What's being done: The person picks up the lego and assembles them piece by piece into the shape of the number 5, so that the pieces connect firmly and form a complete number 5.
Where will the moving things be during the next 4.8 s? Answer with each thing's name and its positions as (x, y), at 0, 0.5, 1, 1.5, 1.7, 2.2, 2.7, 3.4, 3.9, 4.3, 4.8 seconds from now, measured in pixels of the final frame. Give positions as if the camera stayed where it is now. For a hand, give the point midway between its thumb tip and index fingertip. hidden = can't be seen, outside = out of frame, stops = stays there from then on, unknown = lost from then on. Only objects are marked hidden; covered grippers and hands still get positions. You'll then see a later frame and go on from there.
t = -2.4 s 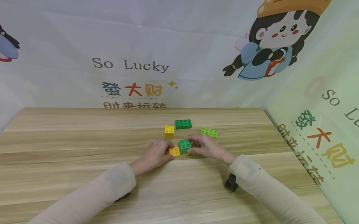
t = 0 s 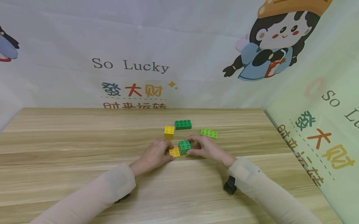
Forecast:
dark green long 2x4 brick: (183, 124) (183, 124) (183, 124) (183, 124) (183, 124) (183, 124) (183, 125) (182, 128) (183, 133) (182, 135) (182, 139)
right hand: (181, 145) (181, 144) (181, 144) (187, 132) (187, 126) (183, 122) (182, 124) (182, 130) (183, 135) (183, 137) (182, 138)

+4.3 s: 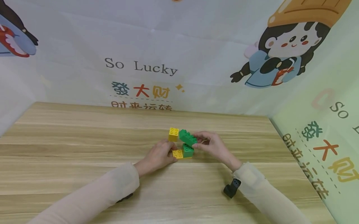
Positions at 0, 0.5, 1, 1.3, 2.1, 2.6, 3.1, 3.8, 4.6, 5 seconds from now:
dark green long 2x4 brick: (187, 138) (187, 141) (186, 142) (185, 143) (184, 145) stops

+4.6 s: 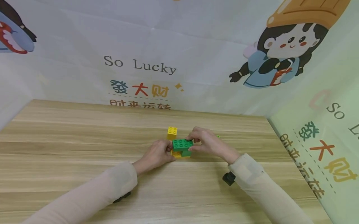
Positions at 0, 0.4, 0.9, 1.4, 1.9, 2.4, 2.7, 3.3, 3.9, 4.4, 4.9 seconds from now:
left hand: (171, 152) (171, 152) (170, 150) (160, 137) (164, 131) (166, 130) (168, 131) (167, 131) (167, 130) (172, 132) (174, 135)

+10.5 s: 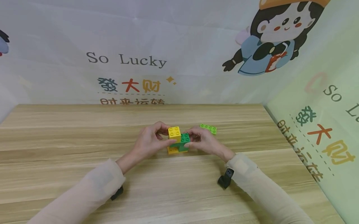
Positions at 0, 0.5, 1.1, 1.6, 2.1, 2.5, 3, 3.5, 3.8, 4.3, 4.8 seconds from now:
right hand: (180, 139) (180, 139) (180, 139) (180, 139) (180, 139) (180, 139) (180, 139) (180, 139) (180, 139) (182, 135) (198, 125)

